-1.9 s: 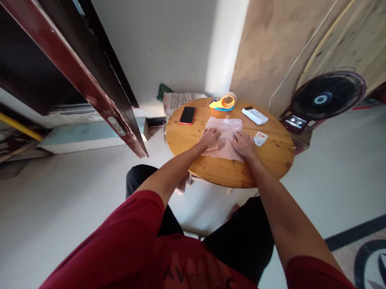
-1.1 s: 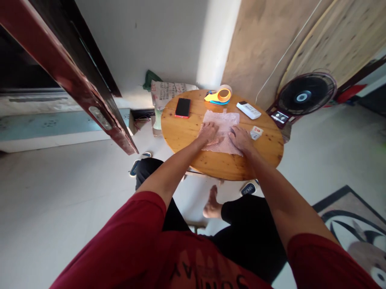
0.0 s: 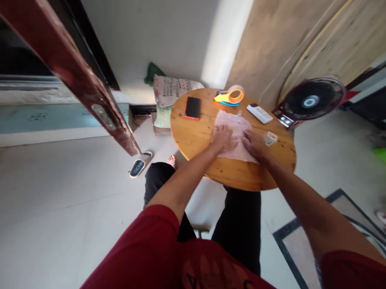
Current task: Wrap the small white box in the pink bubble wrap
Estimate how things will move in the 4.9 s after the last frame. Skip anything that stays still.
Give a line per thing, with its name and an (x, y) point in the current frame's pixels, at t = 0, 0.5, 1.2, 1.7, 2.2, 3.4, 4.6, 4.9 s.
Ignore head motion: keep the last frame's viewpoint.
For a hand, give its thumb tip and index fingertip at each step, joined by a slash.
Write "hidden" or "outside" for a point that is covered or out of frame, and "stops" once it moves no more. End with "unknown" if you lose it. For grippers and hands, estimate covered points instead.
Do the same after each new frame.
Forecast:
small white box: (270, 139) (270, 139) (270, 139) (270, 139) (270, 139) (248, 127) hidden (240, 138)
pink bubble wrap sheet: (236, 136) (236, 136) (236, 136) (236, 136) (233, 141) (237, 147) stops
left hand: (240, 142)/(231, 133) (237, 142)/(231, 133) (239, 143)/(235, 132) (249, 136)/(248, 131) (254, 145)/(250, 129) (252, 147)/(253, 129) (235, 137)/(241, 131) (235, 137)/(241, 131)
right hand: (244, 139)/(243, 132) (243, 138)/(242, 130) (246, 138)/(246, 132) (252, 141)/(250, 137) (248, 133)/(246, 131) (251, 127)/(246, 122) unknown

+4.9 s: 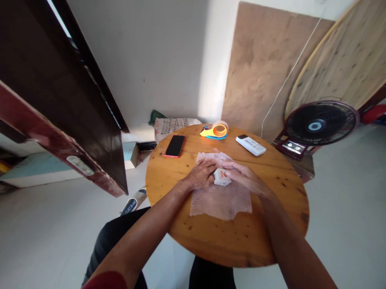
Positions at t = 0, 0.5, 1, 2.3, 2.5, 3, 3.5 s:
left hand: (213, 177)/(221, 169) (212, 178)/(220, 169) (210, 176)/(220, 170) (209, 176)/(219, 169) (209, 175)/(219, 169) (210, 174)/(219, 169) (212, 213)/(215, 200)
right hand: (227, 172)/(221, 165) (235, 156)/(228, 157) (222, 163)/(220, 159) (222, 183)/(220, 170) (224, 185)/(221, 174) (225, 188)/(221, 172) (235, 174)/(230, 166)

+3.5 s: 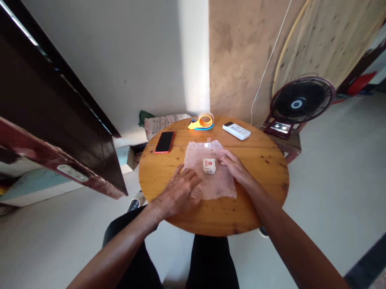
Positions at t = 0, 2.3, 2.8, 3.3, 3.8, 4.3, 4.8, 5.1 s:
pink bubble wrap sheet: (209, 172) (207, 159) (206, 159) (206, 159) (210, 159) (209, 158) (203, 159) (202, 159)
right hand: (221, 158)/(216, 152) (215, 160)/(218, 160) (216, 159)/(218, 162) (220, 160)/(220, 161) (221, 160)/(220, 160) (223, 160)/(220, 157) (213, 165)/(211, 164) (214, 166)/(208, 163)

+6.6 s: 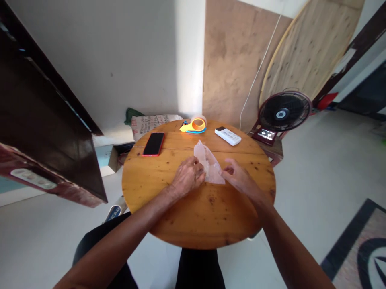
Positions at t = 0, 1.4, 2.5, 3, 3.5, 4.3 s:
pink bubble wrap sheet: (209, 165) (200, 161) (199, 161) (199, 161) (202, 159) (204, 159)
right hand: (221, 171)/(223, 162) (204, 173)/(203, 164) (204, 176)/(202, 162) (210, 178)/(209, 159) (209, 170)/(207, 168) (208, 162)/(209, 167)

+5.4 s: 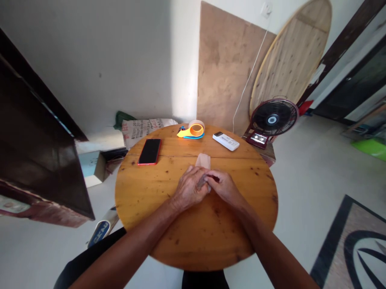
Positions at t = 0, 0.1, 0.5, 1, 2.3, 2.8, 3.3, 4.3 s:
left hand: (205, 184)/(211, 174) (205, 183)/(211, 173) (204, 185)/(211, 174) (204, 184)/(210, 179) (204, 184)/(209, 181) (204, 185)/(209, 181) (204, 184)/(209, 180) (199, 183)/(201, 176)
right hand: (207, 178)/(201, 178) (207, 178)/(203, 176) (207, 177)/(205, 179) (213, 169)/(213, 167) unknown

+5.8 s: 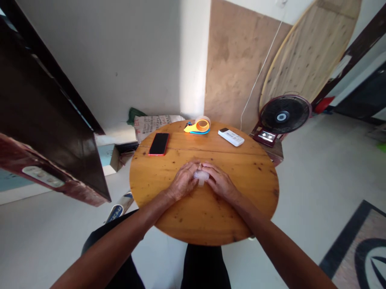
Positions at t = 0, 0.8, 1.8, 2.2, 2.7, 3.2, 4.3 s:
left hand: (194, 180)/(203, 170) (201, 169)/(203, 164) (200, 171)/(203, 164) (200, 170)/(203, 163) (200, 169)/(203, 162) (200, 169)/(204, 161) (203, 171)/(204, 165)
right hand: (207, 179)/(199, 170) (207, 166)/(202, 163) (204, 171)/(201, 165) (203, 171)/(201, 166) (202, 171)/(202, 165) (206, 168)/(205, 160) (206, 167)/(202, 167)

